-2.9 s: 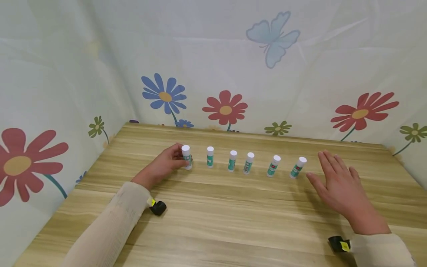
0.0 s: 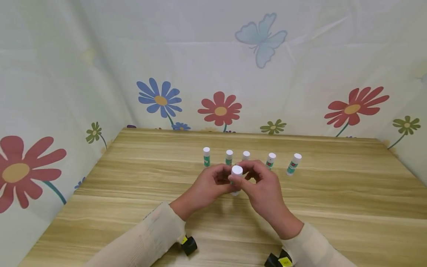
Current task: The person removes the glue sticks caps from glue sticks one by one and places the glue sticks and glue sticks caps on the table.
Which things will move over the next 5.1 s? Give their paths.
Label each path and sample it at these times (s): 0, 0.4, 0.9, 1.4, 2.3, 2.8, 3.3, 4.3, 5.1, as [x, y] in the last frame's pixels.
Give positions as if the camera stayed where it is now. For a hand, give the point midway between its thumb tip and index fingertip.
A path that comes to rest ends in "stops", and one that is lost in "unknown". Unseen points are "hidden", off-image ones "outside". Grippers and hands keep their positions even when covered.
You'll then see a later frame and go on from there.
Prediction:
left hand: [242, 178] [241, 180] [241, 184] [239, 180] [235, 184] [237, 185] [239, 184] [237, 184] [235, 186]

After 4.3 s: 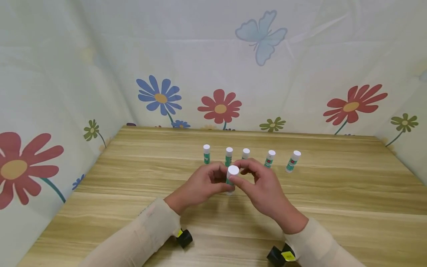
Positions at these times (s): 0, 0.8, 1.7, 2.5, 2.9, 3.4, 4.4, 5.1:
white and green glue stick: [231, 183] [229, 185] [229, 186] [199, 159] [189, 155] [187, 155] [193, 153] [193, 153]
white glue stick cap: [233, 171] [232, 173] [236, 169] [239, 173] [233, 193] [233, 201] [235, 201] [237, 205]
left hand: [237, 181] [235, 183] [237, 180] [205, 156] [195, 152] [193, 153] [193, 134] [213, 142]
right hand: [234, 171] [233, 173] [238, 166] [239, 172] [234, 193] [235, 200] [236, 201] [239, 206]

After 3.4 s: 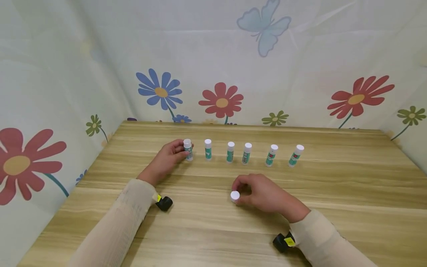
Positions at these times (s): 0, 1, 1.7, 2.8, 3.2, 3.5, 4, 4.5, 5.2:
white and green glue stick: [208, 151] [208, 151] [208, 151] [210, 152] [213, 149] [225, 155] [242, 170] [243, 173] [243, 177]
white glue stick cap: [208, 142] [208, 142] [208, 142] [208, 141] [212, 139] [224, 143] [242, 159] [246, 163] [245, 165]
left hand: [195, 148] [194, 129] [214, 138] [215, 148] [219, 146] [230, 152] [247, 167] [250, 171] [248, 174]
right hand: [236, 195] [238, 196] [240, 201] [240, 201] [242, 189] [245, 169] [245, 162] stops

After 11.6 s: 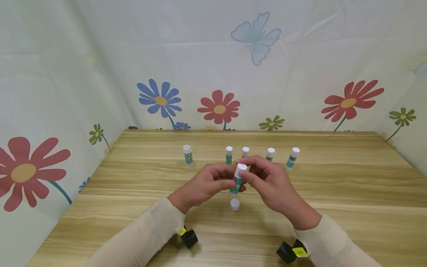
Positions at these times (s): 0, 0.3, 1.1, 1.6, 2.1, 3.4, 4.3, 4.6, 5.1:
white and green glue stick: [236, 184] [233, 185] [225, 167] [218, 155] [213, 157] [214, 153] stops
white glue stick cap: [242, 169] [240, 170] [247, 163] [249, 182] [248, 201] [249, 204] stops
left hand: [243, 177] [241, 179] [230, 164] [221, 155] [217, 154] [218, 147] [235, 143] [234, 148] [234, 155]
right hand: [241, 168] [240, 167] [248, 160] [249, 180] [248, 200] [250, 203] stops

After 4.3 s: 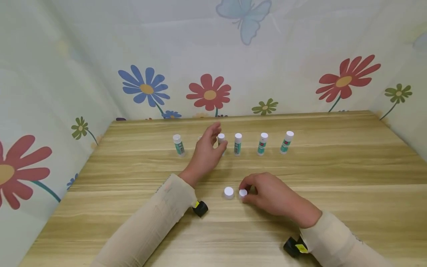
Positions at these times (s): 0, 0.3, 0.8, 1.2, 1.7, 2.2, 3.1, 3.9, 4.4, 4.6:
white and green glue stick: [221, 141] [221, 141] [222, 144] [222, 145] [225, 144] [236, 150] [252, 165] stops
left hand: [227, 132] [226, 136] [226, 143] [226, 143] [229, 143] [241, 149] [256, 166] [257, 169] stops
right hand: [244, 193] [244, 193] [244, 193] [244, 193] [243, 190] [250, 162] [253, 158] [253, 156] [255, 161] [255, 161]

